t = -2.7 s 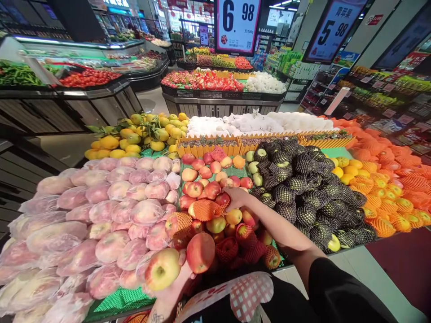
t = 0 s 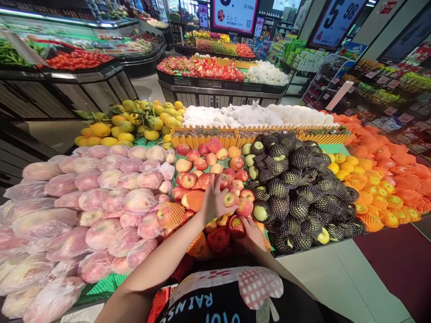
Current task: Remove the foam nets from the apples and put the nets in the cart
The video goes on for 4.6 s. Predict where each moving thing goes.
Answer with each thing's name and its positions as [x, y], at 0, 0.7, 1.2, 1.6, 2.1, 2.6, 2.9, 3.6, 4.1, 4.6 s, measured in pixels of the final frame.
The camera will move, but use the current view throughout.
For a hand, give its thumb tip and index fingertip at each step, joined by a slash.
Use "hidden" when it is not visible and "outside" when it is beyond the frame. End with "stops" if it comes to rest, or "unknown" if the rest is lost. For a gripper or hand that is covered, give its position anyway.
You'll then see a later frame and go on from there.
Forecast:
yellow-red apple: [231, 199] [218, 193] stops
red apple: [223, 182] [207, 181] stops
apple in orange foam net: [194, 200] [186, 199] [190, 185] [201, 159] [208, 141] [219, 145] [224, 147] stops
pale yellow-pink apple: [234, 152] [234, 152] [234, 152] [228, 150] [223, 149] [239, 138] [246, 135] [240, 172] stops
dark red apple: [203, 149] [203, 149] [203, 149] [203, 149] [203, 149] [203, 149] [203, 149] [207, 142] [200, 193] [202, 200]
apple in orange foam net: [170, 215] [170, 215] [170, 215] [170, 215] [170, 215] [170, 215] [170, 215] [170, 215] [170, 215] [174, 225]
left hand: [237, 206]/[230, 193] [212, 207]/[210, 188] [197, 185]/[193, 180] unknown
right hand: [236, 239]/[238, 220] [220, 160]/[228, 152] [236, 156]/[237, 152] [220, 157]/[222, 150] [220, 155]/[226, 147] [233, 140]/[244, 138] [243, 138]/[252, 134] [232, 177]/[242, 171] [229, 198]/[227, 181] [219, 240]/[212, 239]

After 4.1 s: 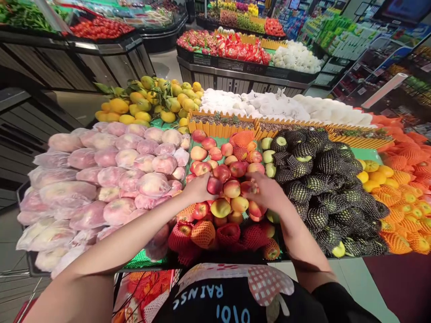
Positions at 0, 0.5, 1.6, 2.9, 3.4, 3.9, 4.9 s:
apple in orange foam net: [185, 213] [185, 214] [211, 141] stops
apple in red foam net: [228, 234] [224, 230] [269, 201] [219, 125] [224, 137] stops
apple in red foam net: [255, 236] [255, 236] [255, 236] [255, 236] [255, 236] [256, 236] [283, 236]
left hand: [218, 196]/[214, 179] [203, 209]/[203, 181] [222, 145]/[216, 139] [186, 212]/[187, 194] [188, 207]/[191, 189] [226, 238]/[233, 218] [251, 252]/[257, 237]
right hand: [245, 196]/[245, 178] [227, 236]/[221, 233] [264, 207]/[273, 189] [214, 136]/[219, 124] [217, 161]/[212, 148] [270, 247]/[264, 230] [289, 244]/[281, 221]

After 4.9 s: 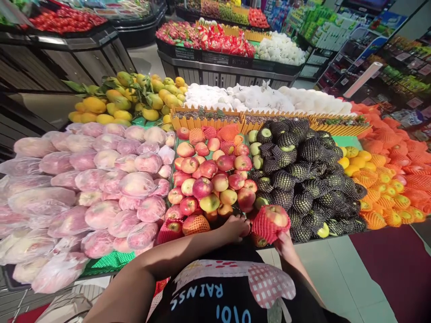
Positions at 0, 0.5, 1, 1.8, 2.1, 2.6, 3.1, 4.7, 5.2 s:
apple in red foam net: [271, 223] [260, 197] [250, 170] [183, 132] stops
orange-red apple: [183, 134] [183, 134] [184, 130] [90, 226] [139, 219] [244, 228] [259, 237] hidden hidden
small apple in orange foam net: hidden [258, 232] [258, 232] [258, 232] [258, 232] [257, 234] [288, 252] [210, 144] [207, 151]
left hand: [242, 241]/[248, 226] [203, 153]/[205, 153] [185, 133]/[186, 125] [116, 224]/[56, 219] [157, 219]/[127, 208] [247, 240]/[246, 220] [260, 250]/[264, 232] [164, 230]/[166, 223] [176, 221]/[179, 216]

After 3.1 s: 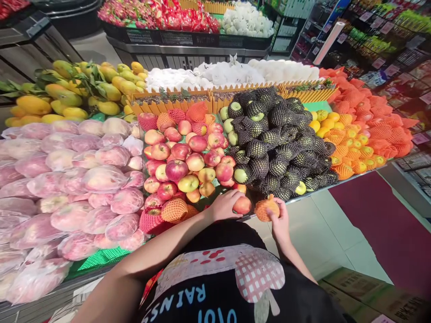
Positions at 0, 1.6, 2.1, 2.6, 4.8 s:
small apple in orange foam net: [267, 209] [178, 126] [175, 133] [175, 133] hidden
left hand: [243, 215]/[245, 199] [142, 215]/[143, 208] [153, 205]/[155, 199] [155, 211]/[156, 204] unknown
right hand: [267, 208]/[271, 201] [171, 125]/[175, 119] [171, 121]/[179, 123] [175, 118]/[177, 102] [171, 142]/[172, 138]

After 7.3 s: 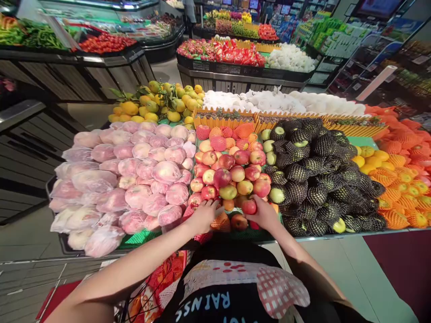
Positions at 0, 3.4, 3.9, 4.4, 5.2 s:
apple in red foam net: hidden hidden hidden [205, 227] [154, 206]
red and yellow apple: hidden [220, 147] [242, 147] [252, 233] [196, 231]
right hand: [244, 215]/[248, 200] [222, 153]/[215, 139] [233, 150]/[242, 140] [260, 220]/[244, 226] [196, 227]/[193, 225]

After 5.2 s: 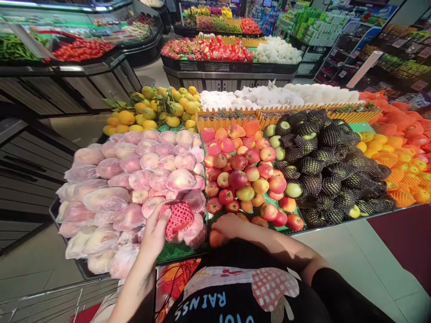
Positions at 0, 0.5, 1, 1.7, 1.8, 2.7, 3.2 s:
apple in red foam net: [178, 218] hidden hidden [210, 136] stops
apple in orange foam net: [240, 224] [240, 224] [240, 224] [240, 224] [240, 224] [231, 143] [238, 126]
peach-colored apple: [213, 148] [213, 148] [248, 188] [261, 222] [265, 215] [268, 212] hidden
right hand: [219, 233]/[216, 232] [221, 164]/[214, 157] [245, 193]/[243, 174] [255, 228]/[262, 211] [258, 219]/[267, 206] [237, 239]/[232, 220] [247, 201]/[244, 195]

